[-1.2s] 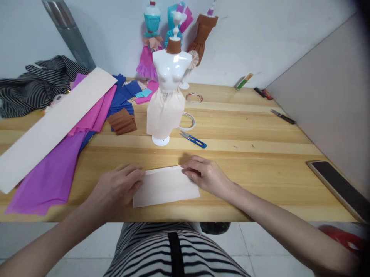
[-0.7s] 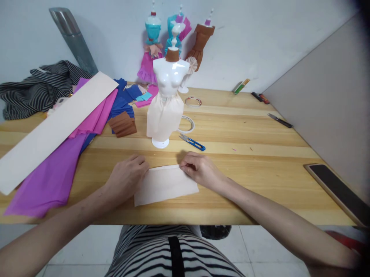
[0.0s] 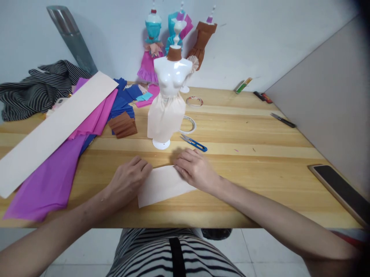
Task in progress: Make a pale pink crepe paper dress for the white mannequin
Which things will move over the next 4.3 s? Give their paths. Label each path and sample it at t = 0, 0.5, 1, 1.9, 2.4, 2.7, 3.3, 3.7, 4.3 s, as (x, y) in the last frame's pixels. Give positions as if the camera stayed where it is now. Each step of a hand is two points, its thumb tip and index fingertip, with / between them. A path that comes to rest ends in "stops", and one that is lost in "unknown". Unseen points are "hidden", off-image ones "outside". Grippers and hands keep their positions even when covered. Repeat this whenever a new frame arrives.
short pale pink crepe paper strip: (166, 184) (168, 188) (171, 190) (172, 220) (176, 194) (174, 178) (178, 105) (166, 94) (164, 96)
left hand: (146, 170)/(145, 176) (146, 182)/(147, 185) (141, 190)/(150, 186) (139, 218)/(149, 215) (146, 192)/(141, 201) (153, 184)/(146, 188) (124, 119)/(122, 125) (129, 87)/(133, 102) (109, 48)/(140, 85)
right hand: (175, 164)/(175, 166) (183, 172)/(175, 173) (197, 177)/(181, 173) (210, 224)/(192, 211) (202, 196)/(202, 199) (196, 182)/(204, 183) (240, 110)/(235, 117) (205, 78)/(200, 87) (200, 69)/(191, 91)

